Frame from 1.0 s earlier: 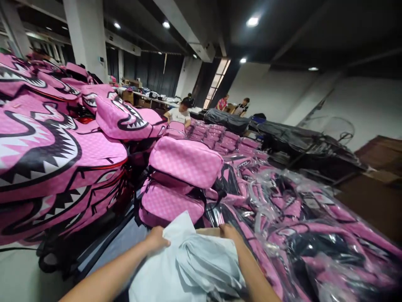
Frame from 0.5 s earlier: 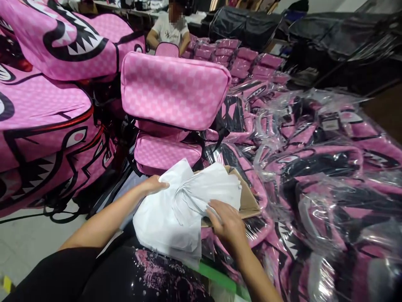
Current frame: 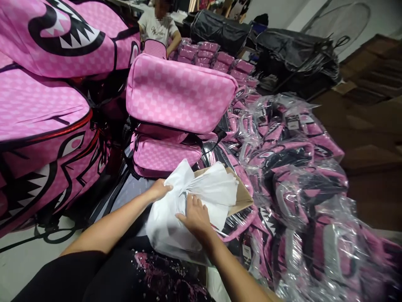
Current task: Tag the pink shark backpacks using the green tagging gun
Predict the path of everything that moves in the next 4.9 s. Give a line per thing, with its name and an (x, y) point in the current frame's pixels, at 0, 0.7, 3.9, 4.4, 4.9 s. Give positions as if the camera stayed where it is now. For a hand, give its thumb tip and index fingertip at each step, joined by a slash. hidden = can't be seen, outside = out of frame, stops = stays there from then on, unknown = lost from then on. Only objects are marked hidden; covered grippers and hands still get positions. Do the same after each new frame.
stack of white tissue sheets: (187, 210) (125, 209) (110, 208) (118, 210) (119, 209)
left hand: (176, 184)/(174, 189) (102, 206)/(103, 206) unknown
right hand: (180, 210)/(189, 193) (119, 232)/(120, 232) (116, 210)/(116, 208) (146, 215)/(151, 218) (108, 226)/(104, 219)

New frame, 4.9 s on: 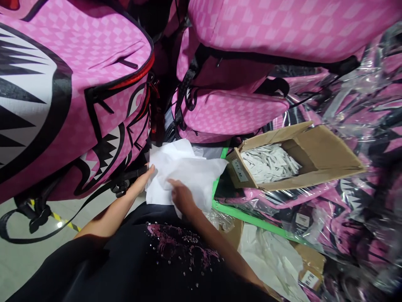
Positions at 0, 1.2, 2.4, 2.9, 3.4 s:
stack of white tissue sheets: (180, 174) (182, 174) (201, 175) (208, 183) (199, 180)
left hand: (154, 166)/(154, 163) (180, 149)/(177, 142) (177, 165)/(171, 164) (183, 178)/(177, 178) (174, 180)/(169, 180)
right hand: (175, 190)/(169, 183) (201, 179)/(208, 171) unknown

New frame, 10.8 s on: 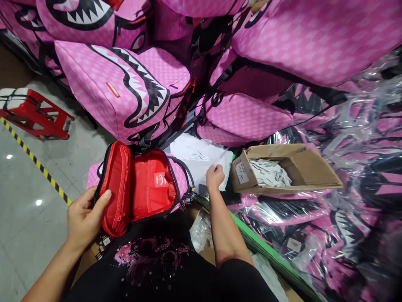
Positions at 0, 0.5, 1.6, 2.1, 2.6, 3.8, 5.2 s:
pink shark backpack: (139, 185) (127, 186) (214, 182) (217, 174) (214, 179) (215, 176) (212, 173)
single white tissue sheet: (215, 168) (223, 167) (235, 176) (230, 180) (224, 184) (225, 180) hidden
left hand: (111, 194)/(110, 190) (121, 194)/(123, 197) (219, 190)/(213, 189) (224, 186)/(219, 189) (222, 195)/(218, 193) (225, 190)/(224, 190) (228, 186)/(229, 186)
right hand: (213, 167)/(213, 168) (233, 161)/(235, 154) (215, 176)/(212, 171) (216, 168)/(209, 163) (210, 186)/(202, 170) (208, 181)/(198, 169) unknown

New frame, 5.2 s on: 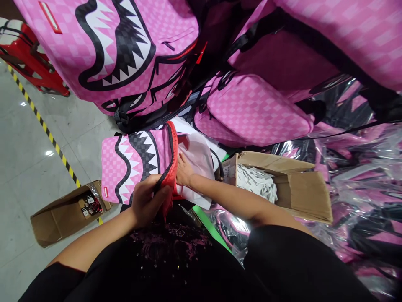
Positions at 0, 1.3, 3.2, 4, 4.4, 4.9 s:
pink shark backpack: (157, 166) (172, 166) (167, 172) (164, 163) stops
left hand: (167, 186)/(171, 186) (151, 176)/(149, 172) (192, 179)/(190, 175) (195, 182)/(199, 165) (197, 184)/(200, 174) (193, 164)/(194, 153)

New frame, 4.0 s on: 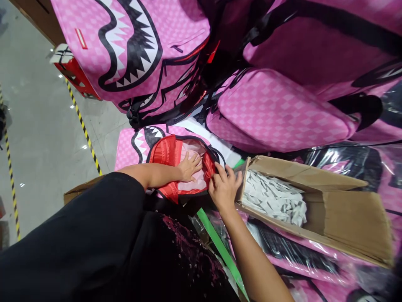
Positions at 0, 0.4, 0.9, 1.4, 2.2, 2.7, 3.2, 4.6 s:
pink shark backpack: (166, 159) (166, 160) (166, 160) (168, 158) (164, 165) (168, 163) (158, 163) (153, 160)
left hand: (197, 182)/(203, 165) (198, 185)/(204, 175) (196, 164)/(198, 153) (202, 163)/(199, 154) (122, 148)/(113, 145) (122, 158)/(122, 162) (121, 158)/(115, 166) (116, 153)/(111, 156)
right hand: (212, 178)/(210, 179) (212, 179)/(210, 178) (214, 179)/(211, 179) (213, 179)/(210, 179) (220, 181)/(215, 174) (184, 192)/(188, 194) (192, 193)/(191, 194) (222, 200)/(214, 197)

